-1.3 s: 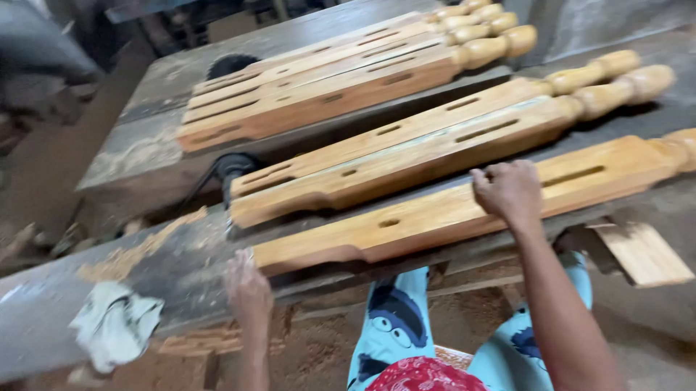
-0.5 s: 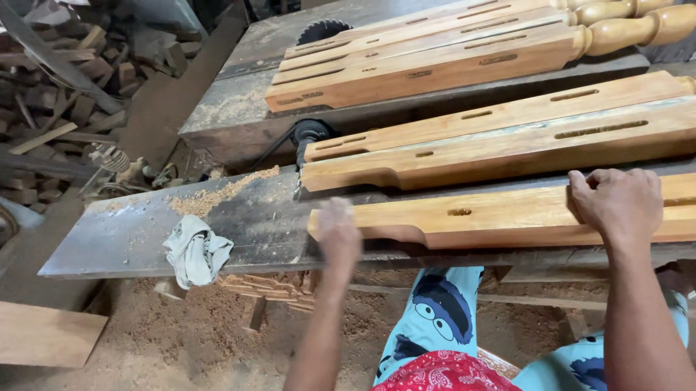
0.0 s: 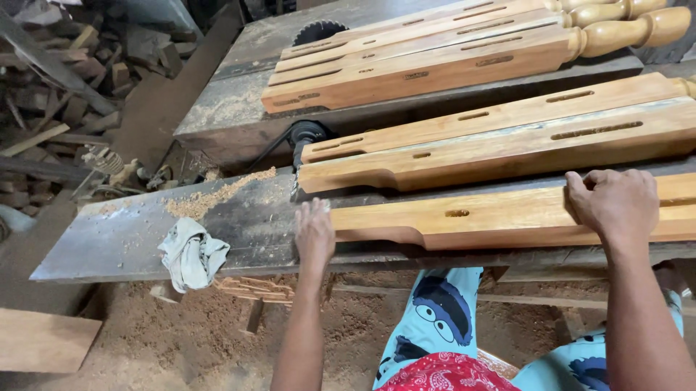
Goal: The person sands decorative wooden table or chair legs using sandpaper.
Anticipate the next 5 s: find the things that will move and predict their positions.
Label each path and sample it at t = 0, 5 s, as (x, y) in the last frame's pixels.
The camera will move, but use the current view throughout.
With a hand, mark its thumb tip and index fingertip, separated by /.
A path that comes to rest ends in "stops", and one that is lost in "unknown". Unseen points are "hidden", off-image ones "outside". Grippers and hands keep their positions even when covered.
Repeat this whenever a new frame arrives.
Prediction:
right hand: (566, 175)/(585, 183) (558, 176)/(564, 202)

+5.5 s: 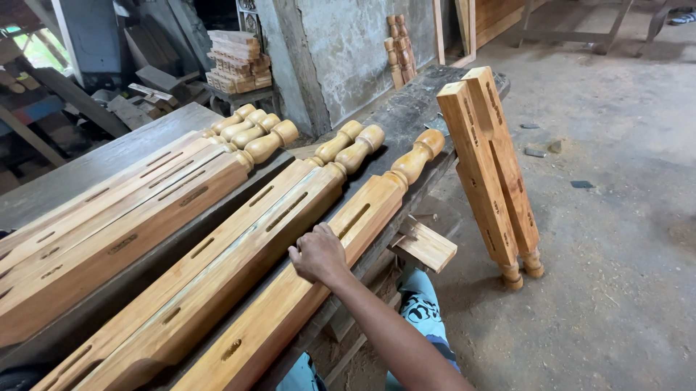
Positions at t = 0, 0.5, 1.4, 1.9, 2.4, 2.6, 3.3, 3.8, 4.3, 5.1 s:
small folded grey sandpaper: hidden hidden (218, 375) outside outside outside outside outside (216, 373) outside
right hand: (291, 249)/(308, 264) (293, 243)/(310, 256) (299, 240)/(319, 248) (300, 240)/(319, 249) (301, 240)/(320, 246) (301, 240)/(321, 249) (301, 240)/(317, 245) (301, 239)/(319, 246) (304, 238)/(322, 243) (294, 247)/(310, 247)

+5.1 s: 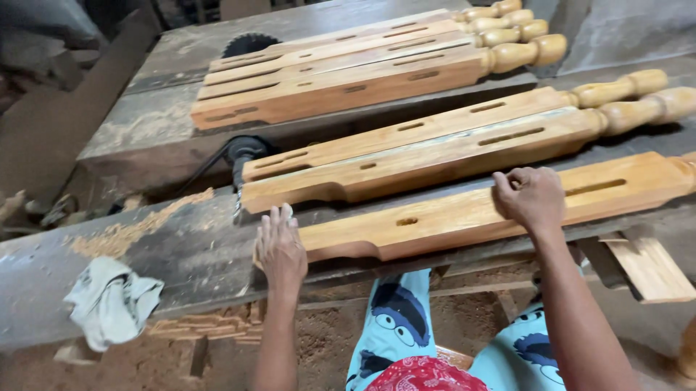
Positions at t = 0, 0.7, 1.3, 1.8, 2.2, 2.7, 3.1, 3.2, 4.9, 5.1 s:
small folded grey sandpaper: (285, 215) (381, 217) (394, 223) (432, 225) (340, 236) (386, 226) (382, 236) (447, 223) (365, 227) (474, 191)
left hand: (290, 222)/(278, 205) (386, 230)/(381, 200) (354, 193)/(353, 171) (308, 136)/(302, 127) (300, 146)/(293, 138) (275, 180)/(251, 161) (290, 185)/(276, 177) (289, 184)/(275, 178) unknown
right hand: (497, 174)/(509, 184) (409, 235)/(401, 193) (413, 234)/(395, 206) (440, 244)/(432, 214) (353, 246)/(339, 225) (396, 243)/(386, 219) (383, 240)/(378, 224) (451, 233)/(442, 213) (362, 244)/(359, 221) (458, 202)/(462, 182)

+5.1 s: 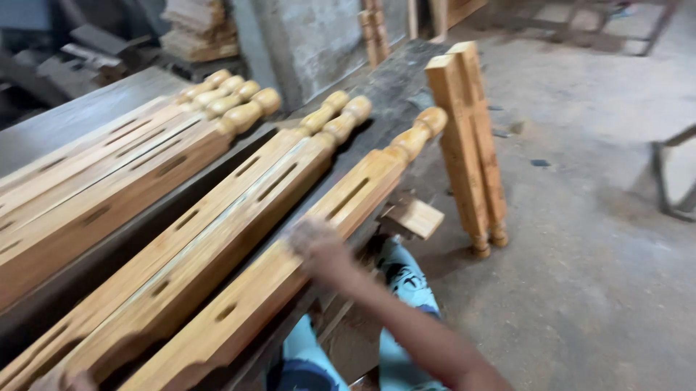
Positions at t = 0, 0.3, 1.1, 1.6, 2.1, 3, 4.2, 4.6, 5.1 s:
small folded grey sandpaper: (296, 236) (250, 278) (238, 276) (247, 282) (234, 305) (194, 370) (314, 242) (229, 329) (315, 217)
left hand: (79, 357)/(63, 357) (86, 356)/(64, 357) (86, 363)/(65, 365) (77, 374)/(60, 372) (81, 376)/(56, 376) (81, 382)/(57, 384) (87, 379)/(62, 380) (90, 378)/(66, 381) (84, 380)/(59, 383)
right hand: (289, 253)/(281, 234) (249, 291)/(238, 269) (236, 282)/(238, 276) (242, 294)/(240, 271) (234, 313)/(226, 296) (199, 380)/(181, 369) (316, 251)/(306, 247) (227, 336)/(217, 325) (310, 219)/(315, 209)

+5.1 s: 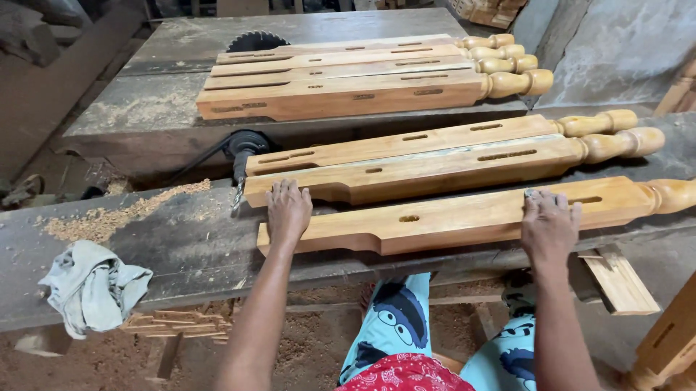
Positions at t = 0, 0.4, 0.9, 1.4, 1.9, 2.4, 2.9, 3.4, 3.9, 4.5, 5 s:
small folded grey sandpaper: (533, 199) (352, 225) (603, 183) (520, 197) (551, 183) (609, 169) (621, 173) (496, 195) (590, 181) (628, 180) (494, 212)
right hand: (531, 197)/(537, 193) (354, 230)/(351, 216) (596, 182)/(601, 174) (518, 203)/(515, 197) (549, 185)/(554, 173) (608, 163)/(606, 177) (618, 169)/(624, 167) (494, 203)/(490, 190) (587, 177)/(590, 178) (629, 179)/(632, 178) (497, 215)/(490, 207)

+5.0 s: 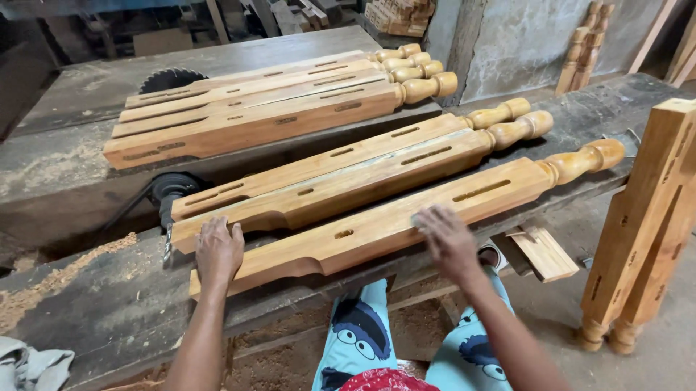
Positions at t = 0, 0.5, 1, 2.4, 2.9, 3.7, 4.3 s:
small folded grey sandpaper: (422, 219) (469, 201) (539, 167) (517, 162) (525, 153) (512, 171) (519, 167)
right hand: (426, 222)/(418, 215) (471, 204)/(463, 195) (537, 167)/(540, 164) (510, 160)/(513, 164) (518, 154)/(524, 155) (508, 171)/(506, 162) (511, 166)/(508, 164)

